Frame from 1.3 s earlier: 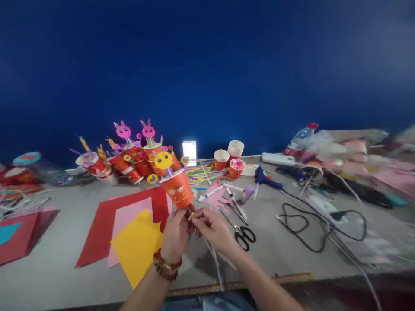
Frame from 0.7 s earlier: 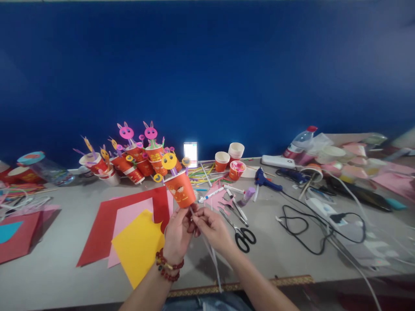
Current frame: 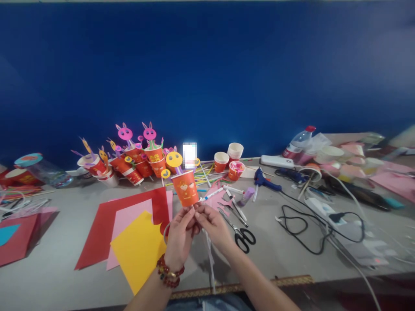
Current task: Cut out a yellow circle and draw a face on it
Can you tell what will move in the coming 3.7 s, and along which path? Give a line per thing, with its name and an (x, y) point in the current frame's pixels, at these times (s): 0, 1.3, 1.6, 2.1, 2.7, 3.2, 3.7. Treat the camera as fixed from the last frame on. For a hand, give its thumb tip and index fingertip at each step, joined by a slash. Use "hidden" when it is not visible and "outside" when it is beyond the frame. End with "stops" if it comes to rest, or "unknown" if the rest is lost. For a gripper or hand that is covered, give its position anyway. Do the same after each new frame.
red paper cup puppet with yellow face: (185, 187) (192, 185) (196, 187) (198, 187) (201, 189) (199, 191) (203, 201)
black-handled scissors: (239, 233) (218, 227) (214, 220) (213, 216) (213, 218) (212, 217) (221, 225)
pale straw offcut: (211, 259) (187, 252) (185, 253) (185, 253) (185, 251) (184, 252) hidden
left hand: (196, 210)/(196, 206) (191, 207)/(189, 211) (193, 209)/(191, 211) (194, 209)/(192, 211) (195, 209)/(193, 213) (195, 210)/(192, 215) (171, 201)/(171, 202)
right hand: (194, 213)/(194, 218) (215, 238)/(228, 235) (211, 229)/(221, 227) (210, 224)/(219, 225) (210, 226)/(221, 224) (209, 225)/(223, 220) (217, 234)/(229, 232)

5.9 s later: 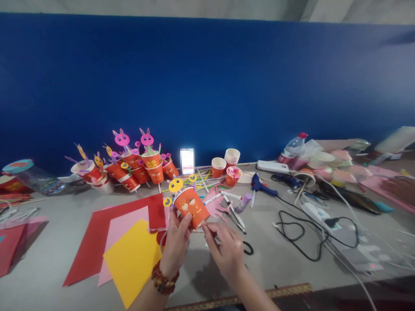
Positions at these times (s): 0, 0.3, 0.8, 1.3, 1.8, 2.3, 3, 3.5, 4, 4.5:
blue hot glue gun: (261, 186) (261, 186) (261, 186) (260, 184) (279, 174) (255, 238) (240, 242) stops
right hand: (207, 229)/(203, 230) (206, 232)/(207, 228) (247, 213)/(244, 214) (266, 190)/(264, 185) (273, 179)/(275, 177) (245, 245)/(250, 252) (234, 247)/(241, 252) stops

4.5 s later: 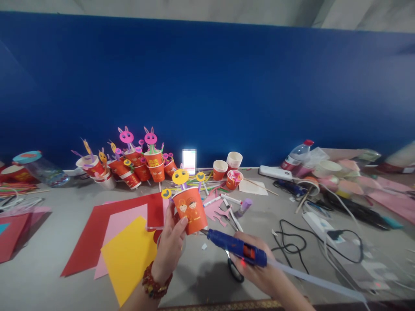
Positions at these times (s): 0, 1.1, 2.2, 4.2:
red paper cup puppet with yellow face: (190, 210) (188, 213) (192, 231) (132, 186)
blue hot glue gun: (237, 248) (282, 190) (264, 196) (264, 196)
left hand: (184, 215)/(174, 198) (182, 218)/(168, 203) (186, 238)/(181, 210) (135, 188)/(130, 180)
right hand: (233, 253)/(240, 259) (277, 195)/(278, 194) (201, 231)/(197, 217) unknown

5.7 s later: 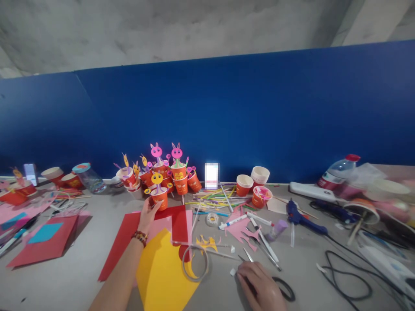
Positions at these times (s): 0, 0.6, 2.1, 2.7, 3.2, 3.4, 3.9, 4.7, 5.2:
left hand: (160, 201)/(156, 195) (159, 203)/(156, 198) (161, 201)/(154, 195) (164, 202)/(156, 195) (164, 201)/(156, 195) (164, 201)/(156, 195) (156, 204)/(150, 199) (195, 250)/(196, 255) (199, 244)/(199, 244)
right hand: (242, 276)/(238, 278) (242, 276)/(238, 279) (241, 275)/(238, 278) (241, 275)/(238, 278) (242, 276)/(237, 279) (242, 276)/(238, 279) (242, 276)/(237, 279) (246, 276)/(239, 271) (247, 274)/(239, 269)

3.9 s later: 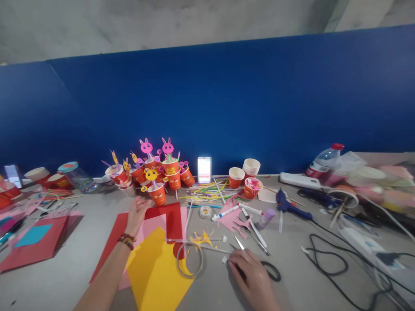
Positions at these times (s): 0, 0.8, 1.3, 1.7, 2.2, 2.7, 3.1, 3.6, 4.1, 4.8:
large thin tape ring: (189, 259) (189, 259) (189, 259) (189, 259) (189, 259) (189, 259) (189, 259) (194, 246) (196, 221) (193, 217)
pale straw offcut: (201, 246) (205, 245) (203, 243) (204, 246) (194, 201) (202, 194) hidden hidden hidden hidden
left hand: (149, 200)/(143, 196) (189, 242)/(190, 246) (192, 236)/(193, 236) (190, 235)/(191, 238) (185, 209)/(186, 212) (190, 199)/(193, 198) (206, 230)/(206, 213) (196, 255)/(201, 225) (203, 226)/(203, 219) (199, 222)/(198, 211)
right hand: (233, 263)/(229, 266) (237, 262)/(230, 259) (238, 260)/(231, 256) (237, 259)/(231, 255) (237, 259)/(231, 255) (237, 259)/(232, 256) (243, 257)/(238, 254) (231, 231)/(228, 229) (224, 211)/(221, 210) (211, 236)/(209, 235)

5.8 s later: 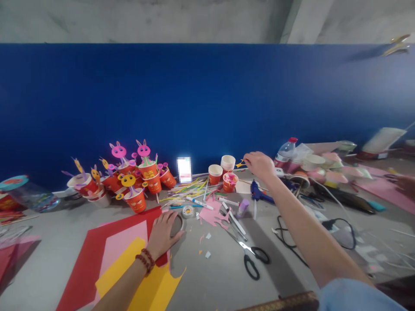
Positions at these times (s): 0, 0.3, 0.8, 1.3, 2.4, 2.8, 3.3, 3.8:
large thin tape ring: (174, 224) (174, 224) (175, 224) (174, 223) (179, 216) (177, 217) (176, 219) (174, 221)
yellow paper scraps: (241, 164) (242, 162) (229, 176) stops
small clear tape roll: (188, 212) (188, 212) (188, 212) (188, 212) (189, 209) (188, 207) (186, 200) (187, 203)
left hand: (180, 229)/(179, 212) (180, 229)/(179, 213) (180, 229)/(179, 213) (181, 229)/(179, 212) (184, 214)/(188, 213) (185, 210)/(186, 209) (186, 205)/(187, 203) (199, 255)/(200, 247)
right hand: (246, 159)/(246, 162) (248, 156)/(248, 159) (235, 173)/(230, 171) (230, 180)/(231, 182) (201, 218)/(201, 219) (205, 232)/(197, 224) (196, 243)/(189, 236) (216, 258)/(205, 243)

